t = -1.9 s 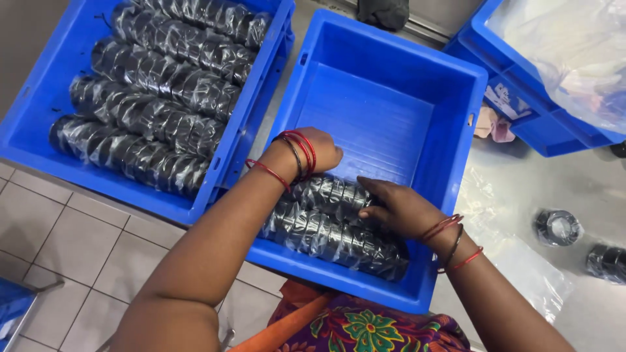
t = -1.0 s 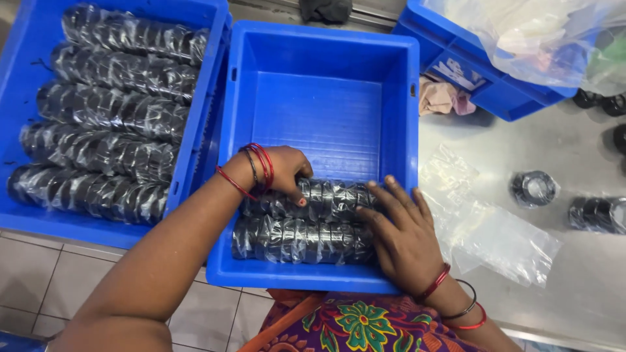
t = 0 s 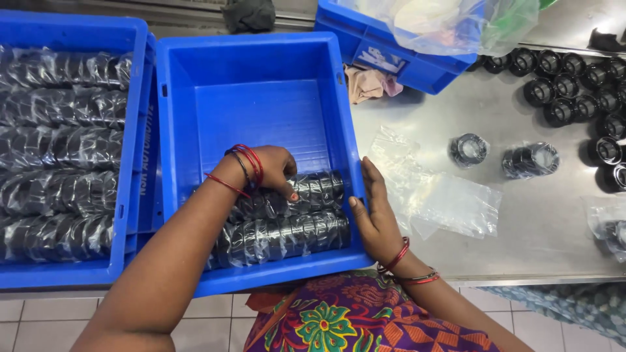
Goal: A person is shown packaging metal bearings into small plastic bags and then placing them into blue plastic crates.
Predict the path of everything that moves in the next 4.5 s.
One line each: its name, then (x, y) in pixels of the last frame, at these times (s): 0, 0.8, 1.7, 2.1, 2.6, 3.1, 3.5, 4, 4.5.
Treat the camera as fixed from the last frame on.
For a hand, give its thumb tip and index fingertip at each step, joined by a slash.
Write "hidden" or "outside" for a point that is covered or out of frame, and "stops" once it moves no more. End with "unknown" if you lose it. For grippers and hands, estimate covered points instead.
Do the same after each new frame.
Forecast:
row of bagged black bearings: (286, 197) (263, 199) stops
stack of bagged black bearings: (530, 160) (547, 161) (485, 112) stops
black metal bearing ring: (560, 111) (560, 111) (563, 110) (537, 156) (516, 200) (528, 184) (560, 172) (574, 177) (515, 156)
small clear plastic bag: hidden hidden (513, 207) (516, 205) (522, 206) (535, 199) (588, 178) (590, 175) (520, 156)
left hand: (290, 199)/(286, 176) (433, 194)/(445, 171) (494, 201)/(491, 201) (499, 193)/(494, 193) (502, 194)/(500, 191) (518, 177)/(515, 176) (546, 159)/(539, 161) (583, 185)/(577, 180) (496, 186)/(492, 175)
right hand: (352, 199)/(367, 160) (516, 177)/(576, 134) (536, 120)/(571, 100) (523, 164)/(533, 144) (514, 202)/(505, 187) (501, 193)/(503, 181) (521, 190)/(527, 169) (504, 181)/(509, 169) (491, 163)/(491, 158)

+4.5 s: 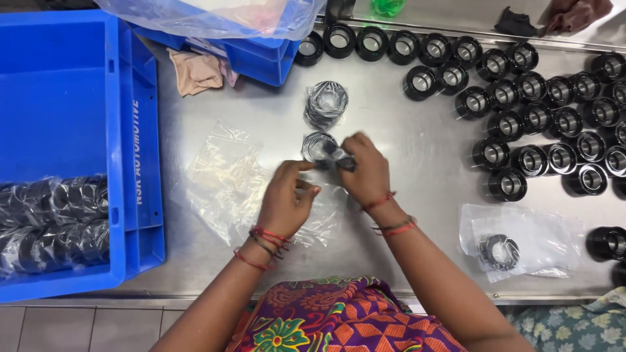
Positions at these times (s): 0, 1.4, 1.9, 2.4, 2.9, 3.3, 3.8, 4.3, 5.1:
black metal bearing ring: (339, 157) (322, 147) (322, 147) (322, 147) hidden hidden hidden hidden hidden
black metal bearing ring: (422, 82) (351, 202) (325, 212) (345, 194) (316, 142) (321, 146) stops
black metal bearing ring: (472, 103) (472, 103) (472, 103) (472, 103) (472, 103) (470, 100) (438, 182) (404, 211) (352, 210)
small clear plastic bag: (337, 157) (322, 147) (322, 147) (322, 147) hidden hidden hidden hidden hidden
small clear plastic bag: hidden (323, 212) (331, 214) (349, 205) (316, 142) (321, 146) stops
small clear plastic bag: hidden hidden hidden hidden hidden (317, 210) (320, 212) (338, 216) (352, 212)
left hand: (320, 191)/(318, 178) (335, 199)/(336, 194) (329, 202)/(331, 200) (330, 213)/(331, 204) (307, 206)/(310, 198) (325, 215)/(324, 216) (334, 216)/(333, 210) (348, 227)/(346, 224) (356, 219)/(356, 214)
right hand: (336, 164)/(338, 157) (367, 210)/(365, 193) (358, 214)/(364, 169) (343, 199)/(342, 195) (335, 157)/(327, 138) (443, 112)/(473, 80) (407, 183)/(435, 155) (395, 225)/(412, 182) (363, 225)/(369, 199)

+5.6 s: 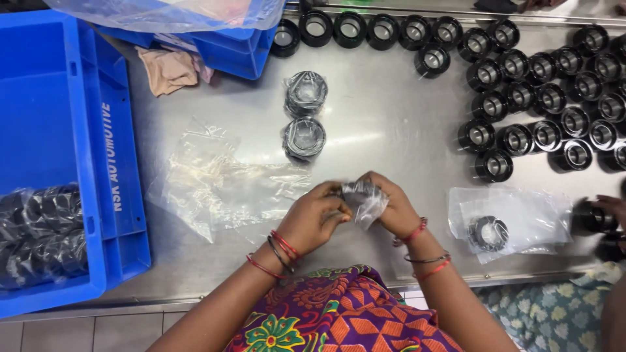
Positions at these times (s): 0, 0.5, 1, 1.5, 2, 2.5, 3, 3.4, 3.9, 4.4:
black metal bearing ring: (361, 196) (370, 158) (349, 147) stops
black metal bearing ring: (432, 61) (432, 61) (423, 72) (375, 193) (379, 208) (358, 212) (345, 203) (331, 195) (337, 194) (344, 194)
small clear plastic bag: (363, 202) (370, 158) (349, 147) stops
small clear plastic bag: hidden (290, 197) (282, 185) (319, 199) (320, 201) (320, 206) (320, 201) (329, 197) (346, 206) (344, 198)
left hand: (348, 221)/(349, 215) (302, 199)/(303, 194) (315, 192)/(316, 192) (340, 214)/(337, 204) (330, 201)/(329, 199) (335, 216)/(335, 214) (328, 200)/(328, 196) (324, 197)/(326, 191) (356, 187)/(352, 184) (332, 209)/(335, 199)
right hand: (358, 202)/(359, 192) (379, 177)/(374, 158) (405, 83)/(443, 50) (378, 210)/(377, 165) (385, 221)/(385, 178) (364, 216)/(361, 184) (340, 200)/(355, 184) (331, 201)/(330, 186) (321, 215)/(324, 166) (355, 194)/(347, 191)

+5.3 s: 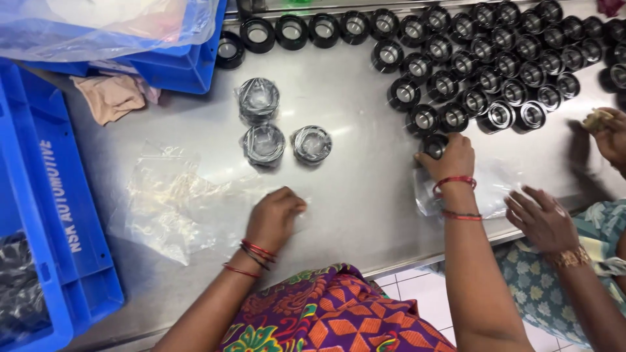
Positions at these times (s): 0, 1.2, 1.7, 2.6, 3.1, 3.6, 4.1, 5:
black metal bearing ring: (435, 147) (292, 200) (258, 200) (308, 199) (310, 143) stops
black metal bearing ring: (404, 94) (404, 94) (404, 94) (404, 94) (404, 94) (397, 93) (341, 163) (329, 212)
small clear plastic bag: (293, 210) (290, 204) (260, 201) (307, 202) (311, 143) stops
small clear plastic bag: hidden hidden hidden hidden (239, 207) (259, 195) (268, 204) (279, 213)
left hand: (299, 206)/(300, 206) (284, 203)/(282, 199) (276, 188)/(275, 192) (294, 221)/(294, 211) (244, 221)/(243, 215) (270, 194)/(266, 194) (276, 204)/(277, 205) (283, 217)/(284, 214)
right hand: (416, 159)/(449, 141) (299, 204)/(292, 193) (299, 236)/(301, 171) (308, 203)/(306, 197) (311, 163)/(329, 141) (395, 104)/(421, 93) (346, 182)/(361, 148) (346, 223)/(335, 187)

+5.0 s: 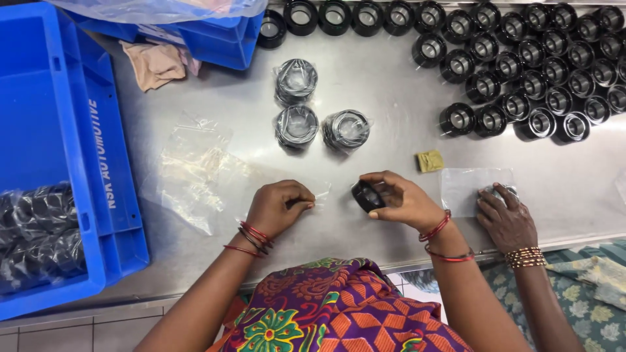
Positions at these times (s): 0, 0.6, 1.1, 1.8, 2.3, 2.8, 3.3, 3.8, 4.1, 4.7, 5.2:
black metal bearing ring: (368, 197) (314, 190) (291, 176) (285, 171) (320, 180) (368, 181) (357, 165) stops
black metal bearing ring: (457, 119) (457, 119) (457, 119) (457, 119) (457, 119) (457, 119) (457, 120) (434, 129) (412, 150) (360, 214) (362, 206)
small clear plastic bag: (305, 198) (291, 190) (288, 178) (286, 173) (318, 185) (368, 181) (357, 165) stops
small clear plastic bag: hidden hidden hidden hidden hidden hidden (272, 199) (264, 179) (279, 207) (282, 204) (278, 202)
left hand: (309, 202)/(310, 199) (297, 195)/(297, 189) (290, 186)/(292, 181) (274, 160)/(275, 159) (309, 211)/(309, 204) (277, 214)/(281, 205) (293, 209)/(295, 209) (290, 174)/(288, 177) (303, 213)/(298, 206) (296, 203)/(297, 202) (296, 205)/(298, 201)
right hand: (371, 215)/(364, 178) (325, 201)/(331, 189) (299, 187)/(293, 169) (308, 204)/(317, 156) (326, 186)/(323, 176) (369, 194)/(367, 185) (447, 145)/(453, 125) (420, 141)/(450, 118) (407, 168)/(414, 138) (362, 237)/(353, 198) (357, 228)/(358, 187)

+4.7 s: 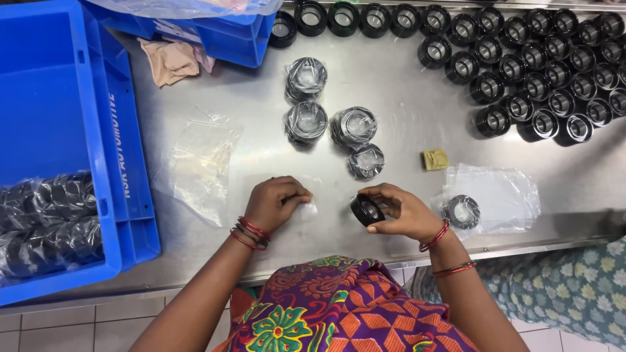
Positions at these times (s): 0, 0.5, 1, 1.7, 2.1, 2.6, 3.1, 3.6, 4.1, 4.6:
black metal bearing ring: (368, 209) (370, 201) (375, 199) (375, 199) (375, 199) (375, 199) (375, 199) (375, 199) (370, 200) (328, 216)
right hand: (370, 231)/(361, 193) (365, 223)/(366, 183) (316, 196)/(316, 202) (318, 199)/(320, 202) (318, 198)/(317, 203) (316, 201)/(313, 207) (312, 204)/(317, 206) (318, 205)/(320, 209) (353, 215)/(372, 183) (325, 215)/(335, 185)

